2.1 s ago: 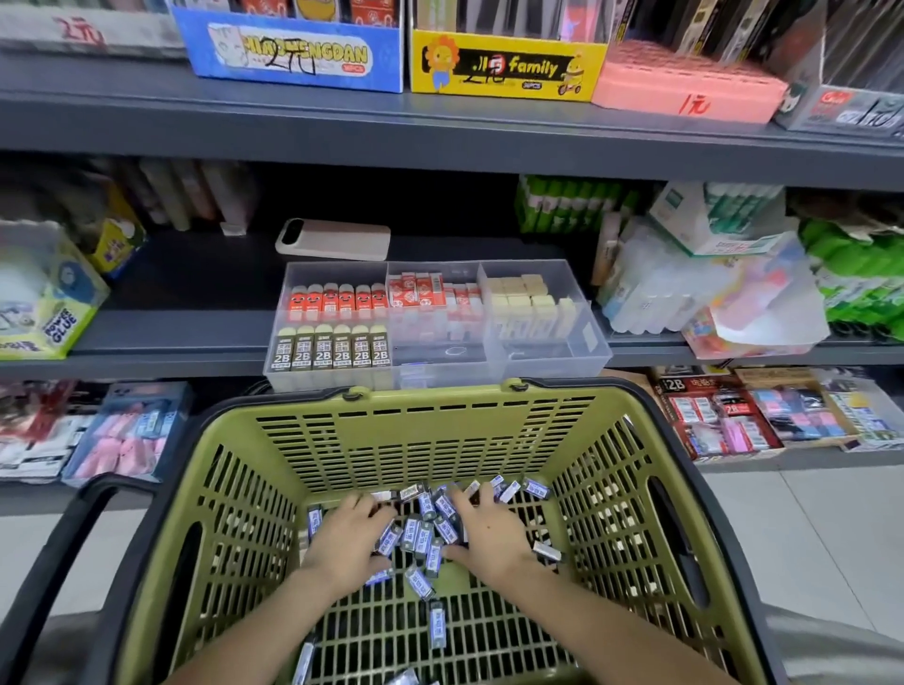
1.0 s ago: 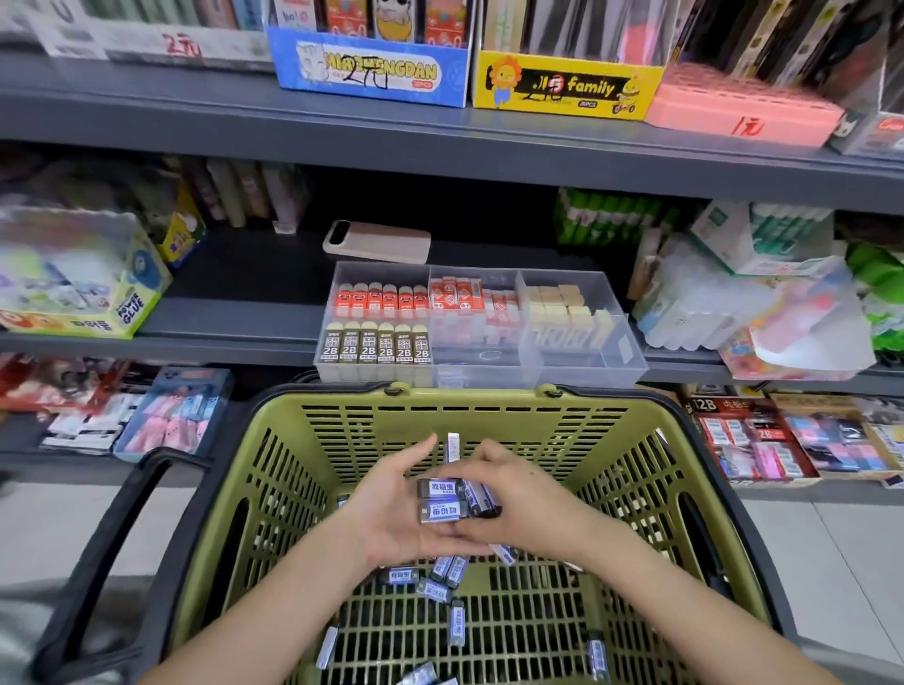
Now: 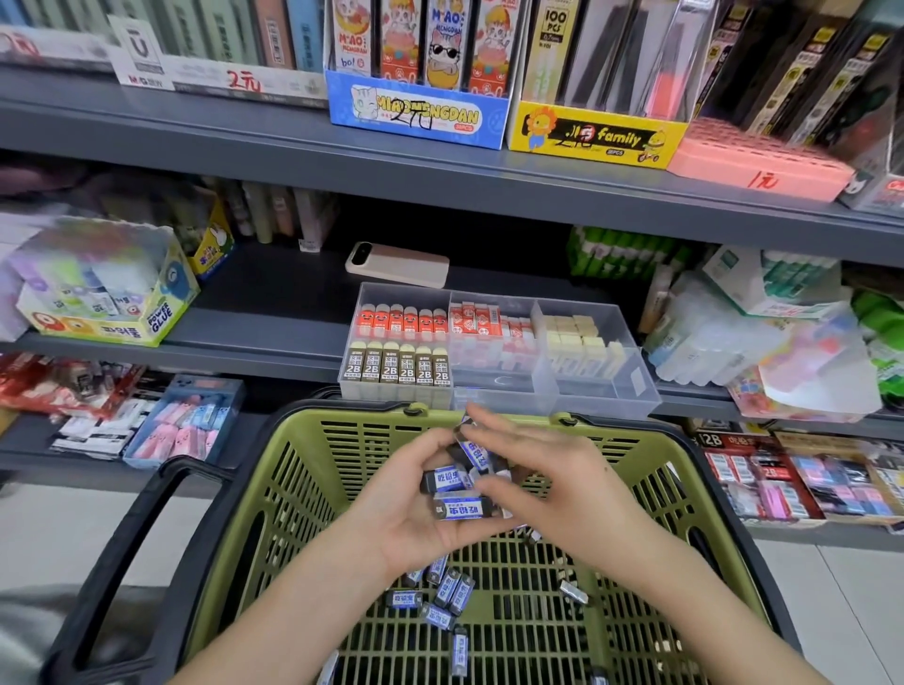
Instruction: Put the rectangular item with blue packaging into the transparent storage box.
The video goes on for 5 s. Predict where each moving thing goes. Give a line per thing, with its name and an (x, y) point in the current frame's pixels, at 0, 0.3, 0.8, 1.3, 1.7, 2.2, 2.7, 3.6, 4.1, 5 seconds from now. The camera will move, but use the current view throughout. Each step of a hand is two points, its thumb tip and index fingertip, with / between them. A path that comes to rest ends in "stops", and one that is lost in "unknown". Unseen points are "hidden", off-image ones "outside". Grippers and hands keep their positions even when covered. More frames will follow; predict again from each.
blue-labelled black eraser: hidden (518, 482) (532, 359) (500, 343) (476, 367) (463, 380) stops
blue-labelled black eraser: (475, 452) (470, 414) (424, 359) (403, 303) (380, 292) (379, 301) (423, 341) (482, 367) (467, 365) (468, 368)
blue-labelled black eraser: hidden (484, 469) (426, 408) (410, 350) (389, 337) (386, 352) (405, 382) (375, 344) (378, 349) (386, 356)
blue-labelled black eraser: (446, 479) (444, 467) (390, 407) (375, 349) (358, 338) (359, 349) hidden hidden hidden hidden
blue-labelled black eraser: (460, 507) (462, 497) (402, 434) (388, 374) (369, 358) (363, 369) (387, 399) (360, 372) (362, 377) (368, 381)
left hand: (477, 439)/(505, 457) (481, 428)/(507, 441) (425, 363)/(455, 380) (405, 312)/(433, 327) (381, 295)/(405, 305) (378, 310)/(407, 315) (429, 342)/(450, 366) (379, 320)/(404, 326) (382, 326)/(407, 331) (392, 336)/(412, 339)
right hand: (471, 482)/(453, 415) (496, 459)/(492, 378) (532, 339)/(543, 326) (494, 345)/(491, 336) (478, 370)/(481, 361) (464, 372)/(468, 382) (427, 331)/(405, 322) (489, 365)/(485, 361) (486, 358)/(476, 367) (487, 359)/(478, 369)

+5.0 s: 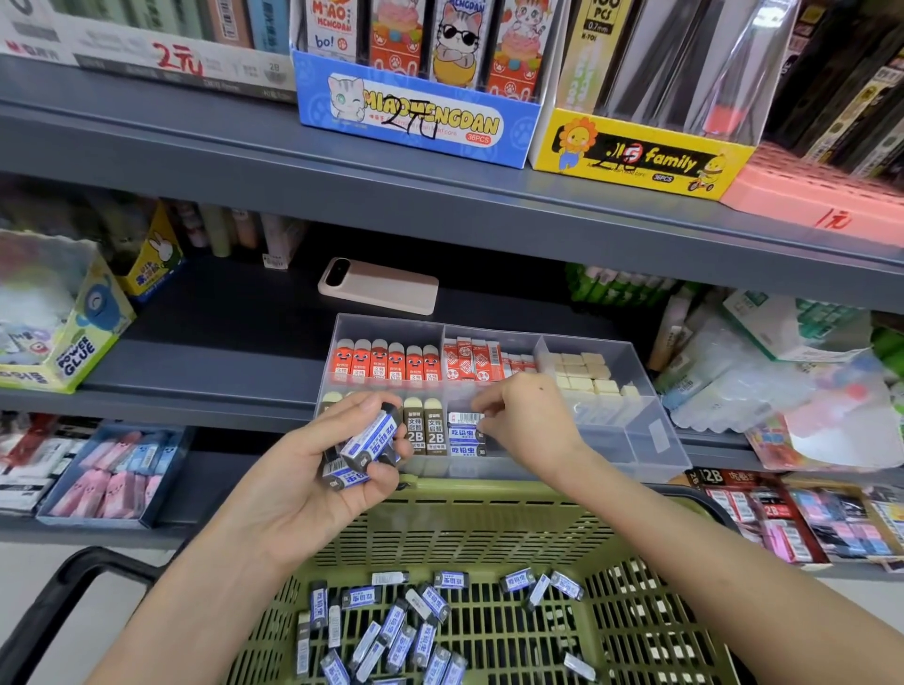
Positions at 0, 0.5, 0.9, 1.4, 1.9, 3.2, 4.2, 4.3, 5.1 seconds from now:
blue-labelled black eraser: (370, 439) (370, 439) (368, 441) (371, 441) (371, 442) (516, 433) hidden hidden (513, 452)
blue-labelled black eraser: hidden hidden hidden hidden hidden (408, 444) (439, 444) (453, 429) hidden
blue-labelled black eraser: (346, 476) (345, 477) (344, 479) (347, 479) (346, 479) (393, 477) (408, 495) (409, 491) (383, 481)
left hand: (381, 423)/(403, 404) (382, 426)/(405, 405) (380, 426)/(406, 405) (382, 428)/(408, 406) (387, 421)/(405, 406) (416, 408)/(434, 431) (440, 431)/(457, 428) (435, 428)/(464, 432) (396, 408)/(432, 431)
right hand: (486, 407)/(476, 419) (506, 407)/(492, 424) (469, 397)/(471, 415) (470, 408)/(470, 413) (472, 411)/(458, 417) (504, 423)/(482, 417) (433, 460)/(429, 458) (452, 431)/(452, 434) (491, 445)/(485, 435)

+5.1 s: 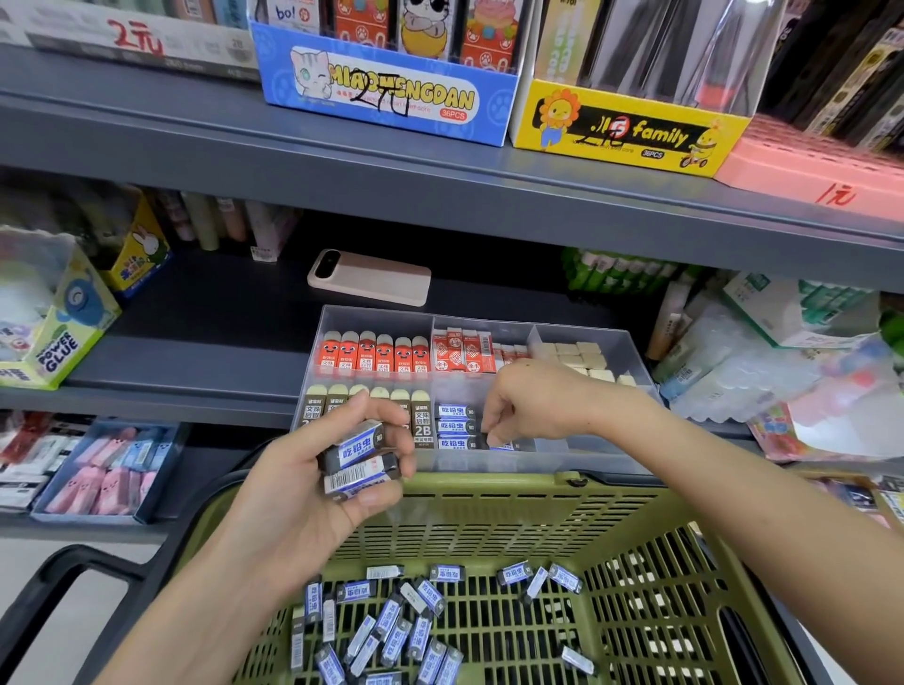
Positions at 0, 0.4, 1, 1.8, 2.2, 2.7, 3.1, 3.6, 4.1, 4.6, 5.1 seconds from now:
blue-labelled black eraser: (355, 449) (358, 451) (380, 465) (498, 422) stops
blue-labelled black eraser: (362, 476) (364, 480) (381, 505) (398, 471) (384, 480) (454, 459) (538, 393) (511, 395) (505, 403) (499, 410) (497, 412)
left hand: (374, 400)/(413, 424) (377, 408)/(412, 430) (362, 390)/(430, 404) (410, 457)/(439, 423) (359, 396)/(422, 431) (443, 409)/(472, 426) (511, 451)/(495, 431) (522, 492)/(512, 424) (407, 495)/(413, 475) (394, 484)/(400, 472) (432, 481)/(441, 466)
right hand: (482, 437)/(476, 427) (483, 430)/(488, 436) (399, 458)/(386, 435) (487, 412)/(494, 408) (492, 393)/(486, 402) (440, 481)/(448, 454) (514, 391)/(540, 352) (508, 391)/(502, 364) (508, 417)/(513, 416) (522, 418)/(529, 413) (501, 402)/(500, 401)

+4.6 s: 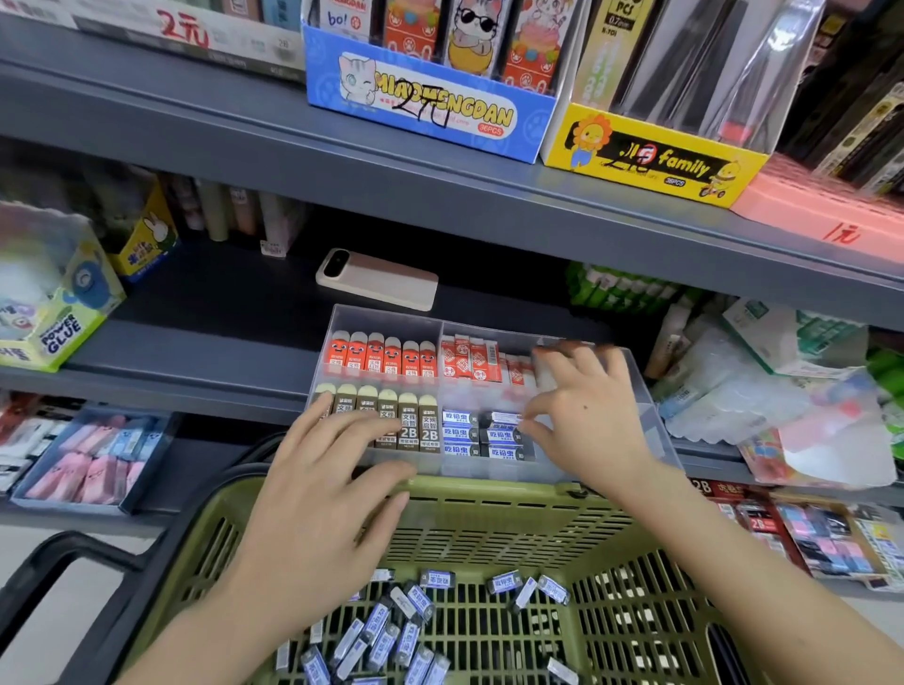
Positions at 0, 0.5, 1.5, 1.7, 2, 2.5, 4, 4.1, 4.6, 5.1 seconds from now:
left hand: (402, 487)/(406, 475) (439, 486)/(448, 471) (509, 486)/(495, 451) (509, 485)/(496, 450) (509, 487)/(498, 448) (509, 488)/(497, 451) (502, 482)/(509, 444) (477, 472)/(481, 447) (352, 572)/(370, 567) (379, 601)/(381, 602)
right hand: (525, 428)/(532, 423) (505, 411)/(503, 410) (513, 403)/(517, 408) (509, 432)/(528, 422) (482, 433)/(513, 401) (529, 433)/(532, 420) (536, 413)/(533, 412) (549, 427)/(550, 430) outside/(403, 643) (432, 658)/(434, 649)

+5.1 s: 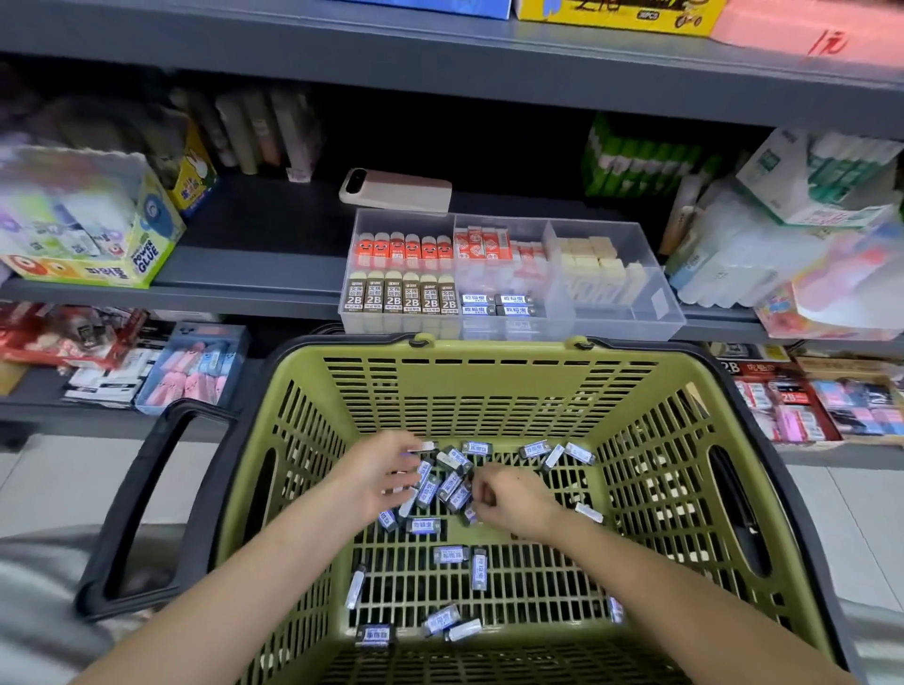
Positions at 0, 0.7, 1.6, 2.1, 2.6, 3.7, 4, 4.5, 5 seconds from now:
blue-labelled black eraser: hidden hidden hidden (446, 479) (452, 373) (544, 211) (539, 238) (532, 270) (528, 291)
blue-labelled black eraser: hidden hidden (375, 398) (380, 410) hidden (477, 313) (431, 320) (423, 322) (426, 326)
blue-labelled black eraser: hidden hidden (370, 422) (377, 435) (444, 423) (457, 329) (414, 338) (408, 340) (409, 344)
left hand: (424, 448)/(426, 449) (436, 442)/(438, 462) (383, 362)/(407, 384) (396, 381)/(412, 399) (459, 361)/(484, 375) (505, 283)/(502, 311) (449, 290)/(455, 316) (442, 296)/(448, 317) (445, 302)/(453, 318)
right hand: (476, 503)/(477, 497) (445, 480)/(464, 459) (410, 515)/(406, 463) (430, 494)/(429, 484) (429, 394)/(430, 368) (566, 265)/(569, 267) (534, 289)/(541, 286) (528, 308)/(529, 307) (529, 318)/(520, 299)

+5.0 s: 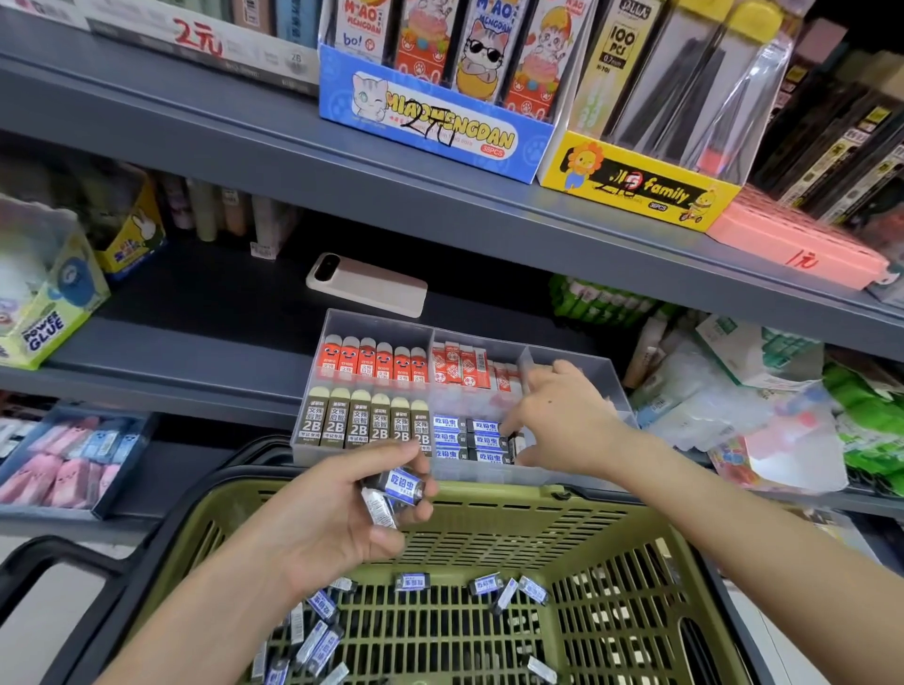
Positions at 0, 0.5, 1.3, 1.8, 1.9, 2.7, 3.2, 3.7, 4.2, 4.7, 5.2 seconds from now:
blue-labelled black eraser: (517, 446) (522, 464) hidden hidden hidden hidden hidden hidden hidden hidden hidden
blue-labelled black eraser: (401, 486) (399, 481) (419, 461) (441, 430) (444, 440) (448, 444) stops
blue-labelled black eraser: hidden hidden hidden (356, 427) (358, 428) (385, 436) (446, 424) stops
blue-labelled black eraser: (379, 508) (378, 503) (390, 493) (352, 458) (355, 459) (378, 476) (362, 437) (387, 417) (485, 423) (488, 437) (493, 455)
left hand: (428, 461)/(434, 475) (424, 450)/(432, 472) (415, 431)/(444, 438) (347, 383)/(404, 416) (349, 383)/(405, 415) (384, 413)/(423, 401) (373, 430)/(401, 393) (401, 411)/(410, 396) (396, 419)/(399, 393) (386, 427)/(388, 410) (297, 520)/(311, 512)
right hand: (502, 450)/(491, 424) (514, 411)/(481, 391) (387, 485)/(399, 460) (429, 450)/(434, 444) (431, 439)/(437, 464) (383, 462)/(389, 442) (450, 449)/(454, 441) (392, 444)/(395, 431) (467, 431)/(481, 441) (469, 440)/(465, 437) outside/(306, 626)

